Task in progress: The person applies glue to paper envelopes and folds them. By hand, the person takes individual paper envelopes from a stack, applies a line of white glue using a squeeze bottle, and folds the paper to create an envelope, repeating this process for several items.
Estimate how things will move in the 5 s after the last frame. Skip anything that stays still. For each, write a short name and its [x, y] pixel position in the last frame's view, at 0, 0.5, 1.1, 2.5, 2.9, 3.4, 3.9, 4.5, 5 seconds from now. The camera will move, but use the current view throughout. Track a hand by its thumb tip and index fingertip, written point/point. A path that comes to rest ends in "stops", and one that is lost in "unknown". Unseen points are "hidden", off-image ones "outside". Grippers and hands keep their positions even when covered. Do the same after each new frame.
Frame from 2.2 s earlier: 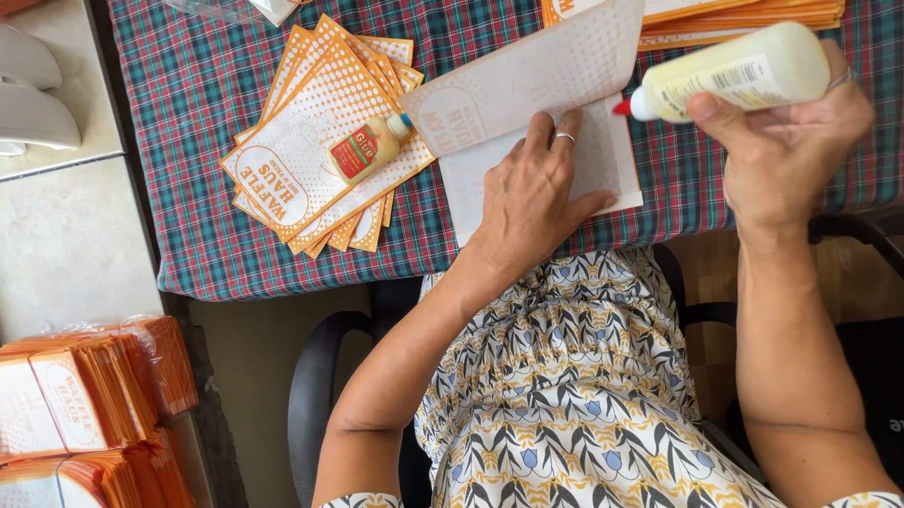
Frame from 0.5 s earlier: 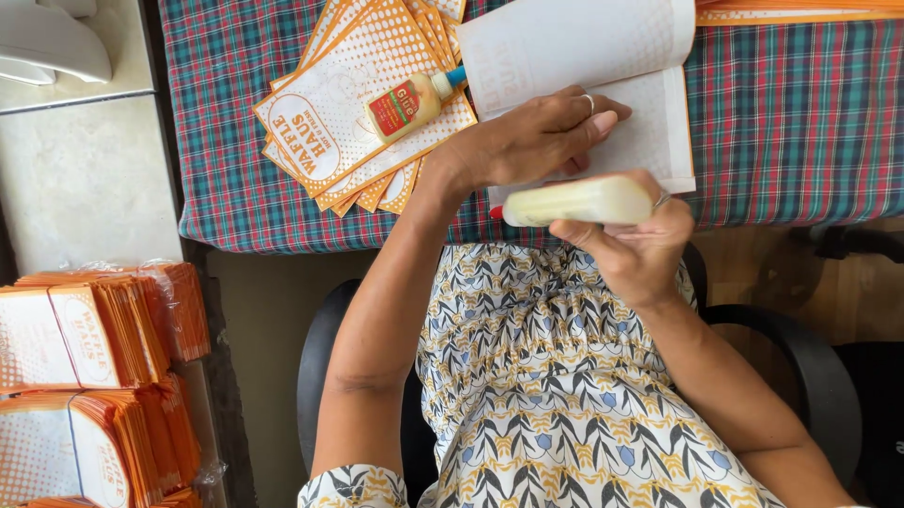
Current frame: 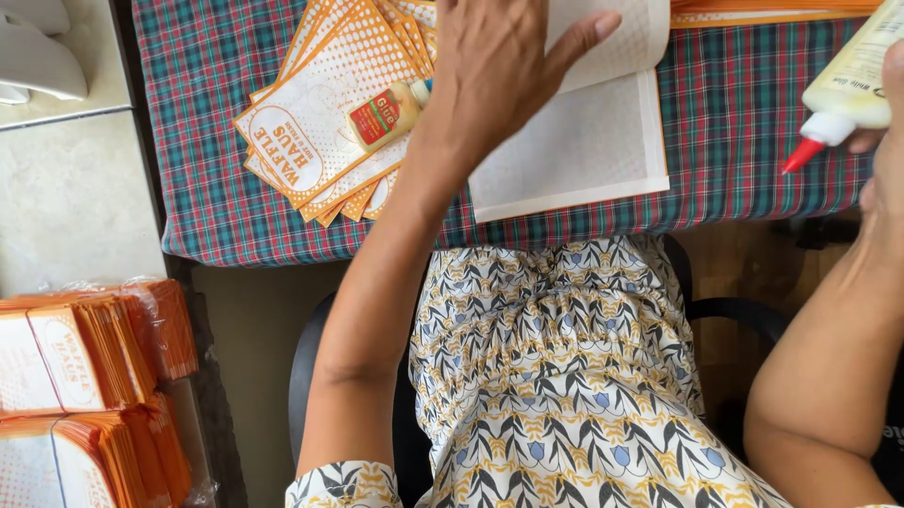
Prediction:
large white glue bottle with red nozzle: [856, 78] [891, 67] stops
small glue bottle with blue cap: [386, 114] [386, 114] [386, 114] [386, 114] [386, 114] [386, 114] [386, 114] [410, 100] [350, 83]
orange and white paper envelope: [572, 111] [591, 131] [570, 133] [566, 132] [564, 135] [564, 137] [567, 138] [533, 225] [396, 94]
right hand: [887, 58]/[886, 46] [811, 98]/[817, 95] [643, 188]/[638, 184] [651, 189]/[649, 132] [660, 193]/[651, 64] [660, 195]/[651, 72] [667, 194]/[657, 70] [581, 239]/[522, 233] [415, 173]/[386, 114]

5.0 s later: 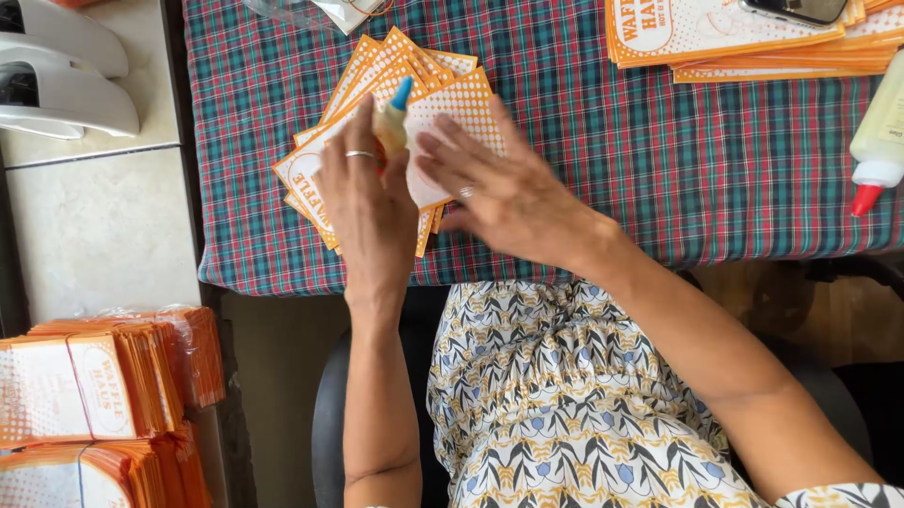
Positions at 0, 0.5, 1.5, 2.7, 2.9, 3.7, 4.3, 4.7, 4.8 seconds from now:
large white glue bottle with red nozzle: [883, 127] [883, 127] [883, 127] [883, 127] [897, 112] [825, 141] [815, 148] [837, 187] [826, 195]
small glue bottle with blue cap: [390, 127] [389, 161] [396, 155] stops
orange and white paper envelope: [713, 20] [717, 1] [616, 168] [625, 166] [611, 177] [593, 154] [594, 163] stops
left hand: [394, 153]/[364, 102] [474, 139]/[453, 103] [617, 228]/[617, 191] [640, 223]/[673, 184] [623, 196]/[660, 150] [661, 202]/[652, 144] [664, 212]/[647, 148] [660, 213]/[643, 148] [657, 207]/[643, 160]
right hand: [445, 209]/[424, 155] [737, 44]/[694, 40] [717, 193]/[732, 154] [813, 170]/[768, 146] [863, 127]/outside [775, 148]/[827, 119] [765, 157]/[817, 139] [788, 202]/[844, 180] [782, 208]/[843, 186]

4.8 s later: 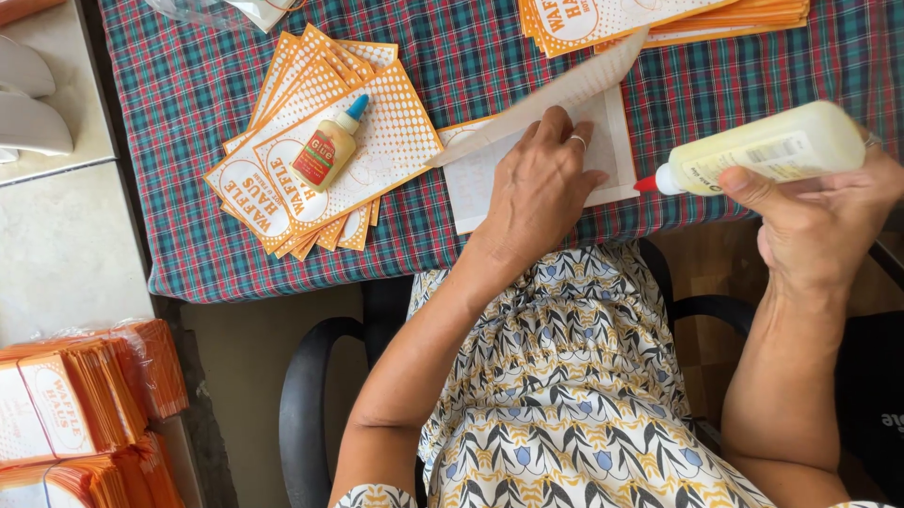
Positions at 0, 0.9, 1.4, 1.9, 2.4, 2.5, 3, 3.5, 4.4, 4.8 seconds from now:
large white glue bottle with red nozzle: [760, 151] [556, 199] [776, 108] stops
orange and white paper envelope: [537, 144] [526, 121] [537, 160] [536, 158] [539, 155] [540, 155] [541, 154] [544, 159] [554, 199] [305, 137]
orange and white paper envelope: hidden hidden hidden hidden hidden hidden hidden hidden [622, 4] [593, 82]
left hand: [603, 179]/[584, 133] [565, 133]/[544, 175] [535, 240]/[544, 239] [491, 228]/[504, 211] [498, 224]/[499, 204] [497, 224]/[500, 204] [496, 219]/[498, 203] [580, 147]/[573, 114] [541, 268]/[563, 185] [263, 202]/[264, 151]
right hand: [722, 169]/[780, 141] [553, 215]/[577, 181] [792, 93]/[822, 120] [620, 187]/[616, 190] [620, 189]/[618, 188] [620, 190]/[620, 189] [632, 195]/[616, 143] [635, 200]/[605, 100] [633, 34]/outside [577, 123]/[563, 118]

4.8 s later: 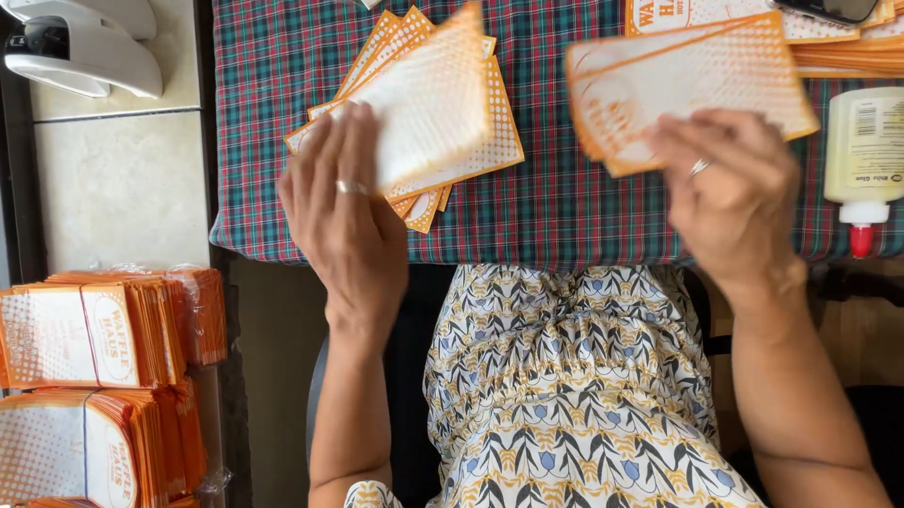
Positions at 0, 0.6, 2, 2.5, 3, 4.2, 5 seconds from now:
large white glue bottle with red nozzle: [866, 155] [866, 155] [866, 155] outside outside [865, 85] [860, 188]
orange and white paper envelope: [412, 110] [364, 67] [382, 131] stops
orange and white paper envelope: [695, 99] [623, 126] [623, 115] [630, 145] [635, 128] [638, 107] [629, 110]
orange and white paper envelope: [678, 56] [702, 85] stops
orange and white paper envelope: [657, 42] [740, 125] [740, 125] [740, 125] hidden hidden hidden
left hand: [359, 167]/[370, 117] [344, 110]/[343, 85] [580, 162]/[589, 152] [619, 172]/[600, 164] [644, 203]/[678, 177] [671, 171]/[672, 108] [668, 177]/[669, 108]
right hand: [664, 138]/[651, 131] [493, 143]/[477, 108] [857, 118]/[883, 86] [883, 153]/outside outside [827, 89]/[896, 95] [832, 201]/outside

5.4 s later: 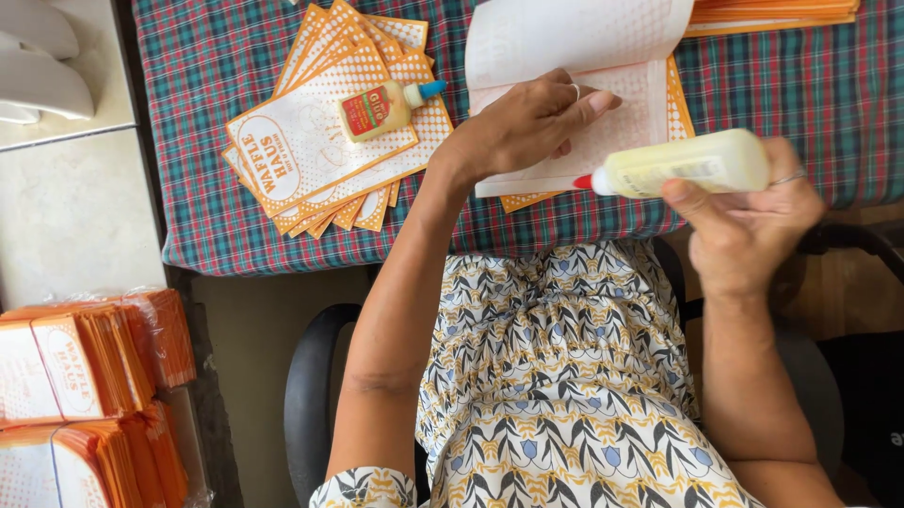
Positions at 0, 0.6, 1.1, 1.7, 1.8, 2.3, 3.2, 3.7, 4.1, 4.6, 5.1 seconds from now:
large white glue bottle with red nozzle: [684, 167] [728, 107] [872, 41] [847, 81] stops
small glue bottle with blue cap: [383, 109] [383, 109] [383, 109] [383, 109] [383, 109] [383, 109] [383, 109] [383, 109] [383, 109] [398, 97] [378, 76]
orange and white paper envelope: [571, 79] [571, 77] [573, 123] [574, 122] [574, 124] [575, 121] [575, 120] [572, 123] [573, 123] [576, 122] [585, 119]
left hand: [604, 99]/[598, 115] [590, 76]/[604, 119] [626, 157]/[608, 146] [518, 202]/[538, 186] [515, 198]/[533, 178] [515, 190]/[529, 171] [533, 187]/[529, 164] [607, 152]/[613, 110] [502, 110]/[474, 68] [395, 115]/[370, 75] [344, 114]/[362, 82]
right hand: [669, 175]/[719, 165] [734, 115]/[773, 72] [856, 32]/[876, 11] [670, 158]/[675, 166] [656, 167]/[659, 171] [650, 168]/[651, 168] [645, 163]/[652, 158] [659, 179]/[657, 63] [659, 178]/[659, 63] [561, 244]/[560, 136] [677, 127]/[657, 130]

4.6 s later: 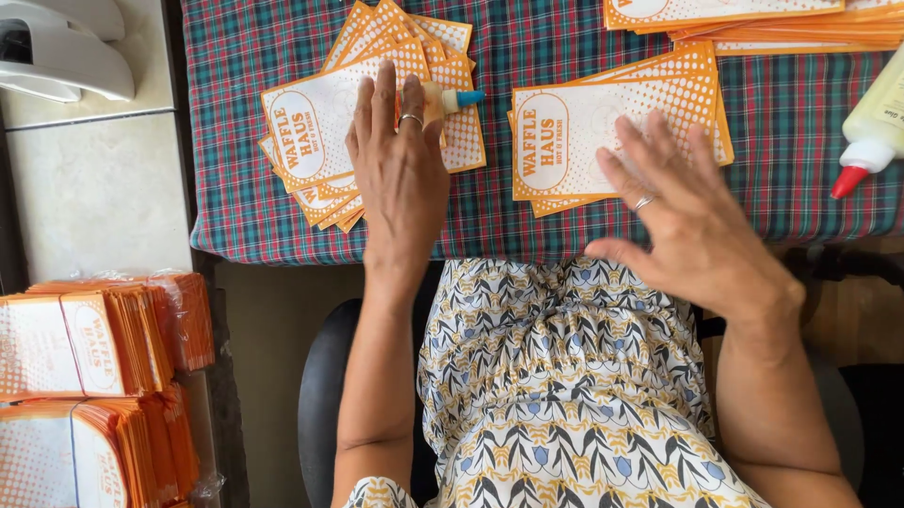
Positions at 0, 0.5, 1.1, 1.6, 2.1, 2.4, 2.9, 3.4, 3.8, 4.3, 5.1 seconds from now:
large white glue bottle with red nozzle: [879, 116] [879, 116] [879, 116] outside outside outside [874, 138] [863, 128] outside [891, 122] [891, 122]
small glue bottle with blue cap: [435, 103] [417, 81] [396, 111] [388, 125] stops
orange and white paper envelope: [614, 138] [628, 137] [381, 131] stops
orange and white paper envelope: [671, 68] [671, 68] [671, 68] [622, 131] [626, 133] [625, 152] [612, 122] [598, 131] [598, 122] [626, 126] [631, 132]
left hand: [430, 120]/[408, 80] [381, 117]/[401, 86] [402, 135]/[379, 100] [605, 202]/[596, 176] [594, 172]/[583, 165] [582, 162]/[568, 162] [631, 203]/[662, 188] [617, 180]/[654, 137] [588, 163]/[648, 113] [606, 174]/[658, 117] [562, 190]/[550, 182]
right hand: [588, 258]/[596, 151] [719, 151]/[700, 153] [507, 169]/[479, 154] [900, 119]/outside unknown

